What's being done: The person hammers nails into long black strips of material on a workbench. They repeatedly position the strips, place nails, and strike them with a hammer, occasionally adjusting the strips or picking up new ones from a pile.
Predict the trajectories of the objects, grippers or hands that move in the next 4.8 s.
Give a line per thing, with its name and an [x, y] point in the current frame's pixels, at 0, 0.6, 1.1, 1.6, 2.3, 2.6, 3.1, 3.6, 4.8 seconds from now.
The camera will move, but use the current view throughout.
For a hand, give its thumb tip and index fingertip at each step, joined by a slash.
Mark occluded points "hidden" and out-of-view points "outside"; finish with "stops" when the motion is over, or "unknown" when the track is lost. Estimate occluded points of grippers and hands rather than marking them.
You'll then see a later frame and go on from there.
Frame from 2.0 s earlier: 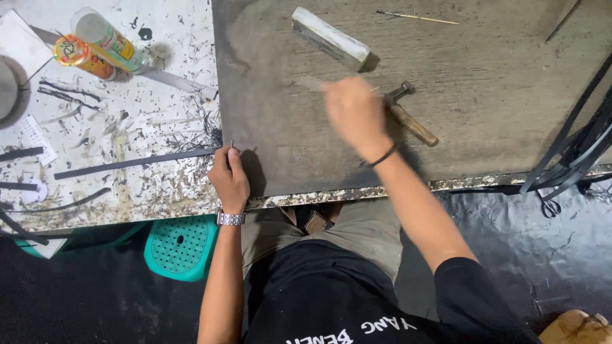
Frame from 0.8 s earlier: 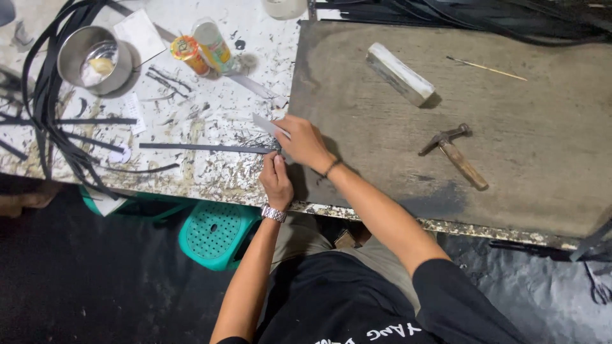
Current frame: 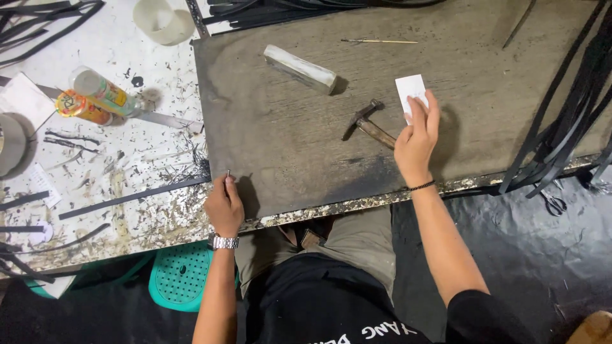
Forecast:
long black strip: hidden hidden hidden hidden hidden hidden [515, 147] [521, 161] [388, 162]
thin nail-like metal punch: [228, 175] [226, 172] [228, 173] [229, 175] [239, 173] [236, 172] [232, 173] [305, 188] [266, 221]
left hand: [227, 180]/[232, 180] [224, 178]/[230, 179] [228, 179]/[231, 178] [229, 179]/[231, 175] [236, 175]/[237, 176] [235, 172]/[232, 175] [232, 173]/[228, 177] [307, 187]/[310, 190] [277, 221]/[280, 221]
right hand: [415, 123]/[410, 100] [395, 149]/[380, 147] [388, 151]/[380, 146] [382, 150]/[374, 147] [533, 167]/[533, 157] [569, 171]/[559, 163] [472, 204]/[470, 197] [479, 221]/[470, 223] [364, 188]/[354, 184]

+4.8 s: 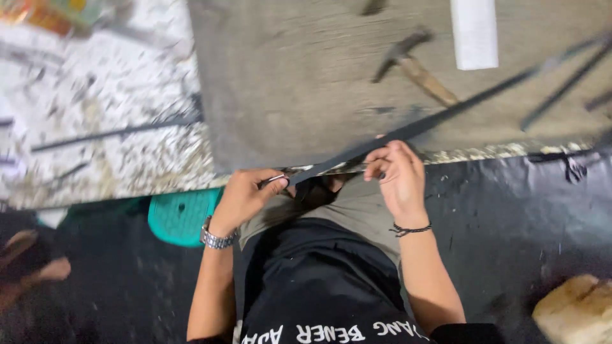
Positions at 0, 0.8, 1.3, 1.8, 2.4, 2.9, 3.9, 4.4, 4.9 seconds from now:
long black strip: [435, 119] [381, 118] [354, 79] [273, 42] [268, 28] [270, 37] [273, 62] [275, 73] [276, 77]
thin nail-like metal punch: [275, 179] [243, 181] [269, 190] [274, 186] [280, 168] [288, 168] [246, 141] [269, 135] [275, 132]
left hand: [289, 180]/[292, 180] [252, 180]/[256, 182] [282, 189]/[283, 187] [288, 179]/[286, 191] [291, 160]/[292, 168] [299, 165]/[300, 168] [247, 143]/[262, 143] [270, 131]/[274, 126] [276, 129]/[282, 129]
right hand: [394, 147]/[382, 142] [378, 122]/[361, 117] [360, 65]/[344, 76] outside/[259, 17] outside [288, 87]/[294, 88] [294, 161]/[292, 133] stops

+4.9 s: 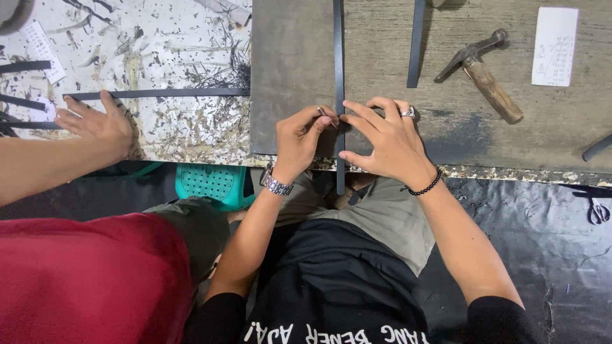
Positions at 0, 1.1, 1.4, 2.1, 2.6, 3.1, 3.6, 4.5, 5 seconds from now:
wooden-handled hammer: [487, 82] [487, 82] [487, 82] [487, 82] [487, 82] [487, 82] [487, 82] [488, 84] [483, 184]
long black strip: [338, 57] [338, 59] [339, 58] [339, 59] [339, 60] [339, 59] [339, 55] [333, 44] [333, 44]
thin nail-like metal punch: [327, 117] [327, 115] [327, 115] [337, 120] [337, 119] [333, 115] [339, 121] [343, 128] [346, 131]
left hand: [329, 113]/[335, 114] [331, 114]/[337, 115] [334, 116]/[339, 117] [338, 119]/[346, 117] [337, 120]/[345, 117] [336, 118]/[341, 124] [340, 122]/[345, 123] [337, 127]/[344, 132] [337, 129]/[346, 128]
right hand: [340, 149]/[343, 118] [340, 149]/[342, 117] [340, 148]/[343, 117] [340, 148]/[346, 119] [341, 149]/[347, 119] [341, 151]/[343, 112] [339, 150]/[344, 114] [482, 98]/[496, 87] [423, 180]/[429, 169]

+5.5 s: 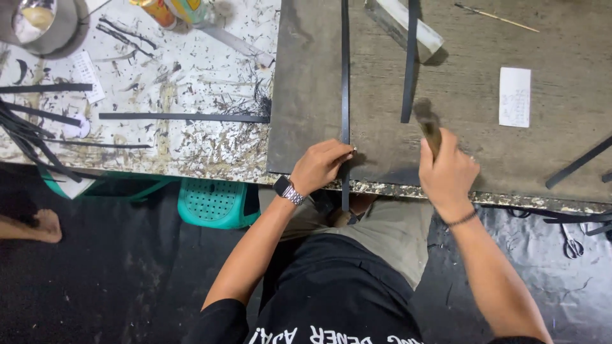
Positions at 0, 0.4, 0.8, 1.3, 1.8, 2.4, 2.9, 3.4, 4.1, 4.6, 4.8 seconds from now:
wooden-handled hammer: [432, 134] [430, 130] [430, 130] [430, 130] [430, 130] [430, 130] [434, 148] [439, 181] [444, 112] [448, 123] [448, 123]
thin nail-like metal punch: [353, 150] [351, 153] [329, 121] [335, 132] [336, 133] [342, 141] [349, 148] [350, 149] [351, 147] [344, 138] [331, 125]
left hand: [348, 155]/[354, 151] [350, 155]/[352, 155] [329, 119]/[332, 125] [342, 134]/[342, 140] [343, 137]/[343, 140] [340, 146]/[348, 144] [338, 149]/[348, 148] [338, 149]/[349, 148] [350, 154]/[351, 148] [343, 143]/[346, 146] [333, 123]/[336, 128]
right hand: [426, 142]/[440, 134] [345, 169]/[346, 138] [341, 170]/[347, 141] [338, 181]/[346, 140] [341, 174]/[346, 138] [370, 153]/[376, 128] [420, 155]/[420, 153] [399, 184]/[405, 179] [424, 129]/[441, 116] [339, 170]/[345, 143] [337, 172]/[341, 138]

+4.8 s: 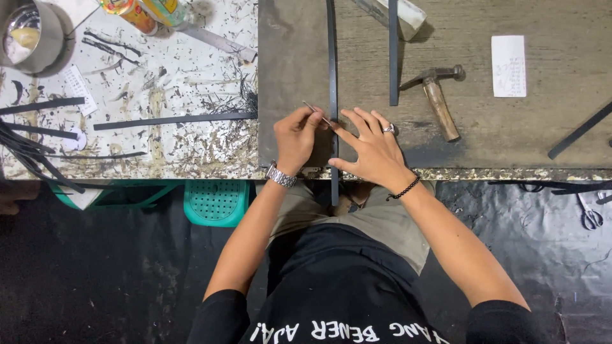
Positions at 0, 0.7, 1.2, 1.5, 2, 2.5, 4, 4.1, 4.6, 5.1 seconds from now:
wooden-handled hammer: [437, 100] [437, 100] [437, 100] [437, 100] [432, 112] [381, 122] [436, 69] stops
thin nail-like metal punch: [318, 114] [326, 117] [330, 121] [331, 124] [336, 127] [341, 123] [324, 112] [326, 112] [325, 113] [333, 119]
left hand: [319, 111]/[323, 116] [332, 122]/[332, 124] [334, 127]/[335, 127] [334, 129]/[332, 129] [333, 130]/[336, 130] [334, 129]/[339, 129] [332, 117]/[332, 119] [333, 118]/[333, 119] [332, 118]/[334, 119] [328, 125]/[336, 127]
right hand: [330, 161]/[331, 126] [330, 167]/[331, 125] [329, 166]/[333, 127] [363, 130]/[371, 108] [420, 120]/[424, 130] [379, 142]/[392, 151] [331, 162]/[337, 122] [331, 162]/[337, 121] [331, 162]/[336, 120] [398, 102]/[420, 81]

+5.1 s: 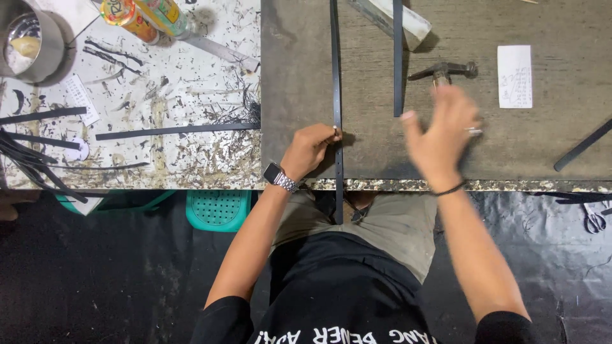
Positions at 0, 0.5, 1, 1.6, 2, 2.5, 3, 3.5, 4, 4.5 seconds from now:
wooden-handled hammer: [442, 82] [451, 94] [362, 153] [392, 139] [442, 108] [447, 105] stops
thin nail-like metal punch: [336, 130] [338, 132] [337, 132] [343, 130] [342, 135] [331, 123] [323, 124] [326, 123] [326, 124] [335, 127]
left hand: [331, 135]/[339, 137] [330, 136]/[339, 140] [332, 136]/[342, 138] [332, 137]/[342, 137] [342, 141]/[341, 137] [333, 131]/[335, 133] [327, 121]/[329, 127] [332, 125]/[330, 131] [332, 127]/[332, 130] [336, 133]/[337, 131]
right hand: [401, 113]/[424, 91] [449, 109]/[448, 121] [377, 164]/[388, 161] [402, 153]/[404, 157] [435, 119]/[459, 100] [335, 161]/[342, 135] [333, 169]/[339, 134] [333, 169]/[338, 131] [333, 169]/[337, 130] [419, 115]/[438, 98]

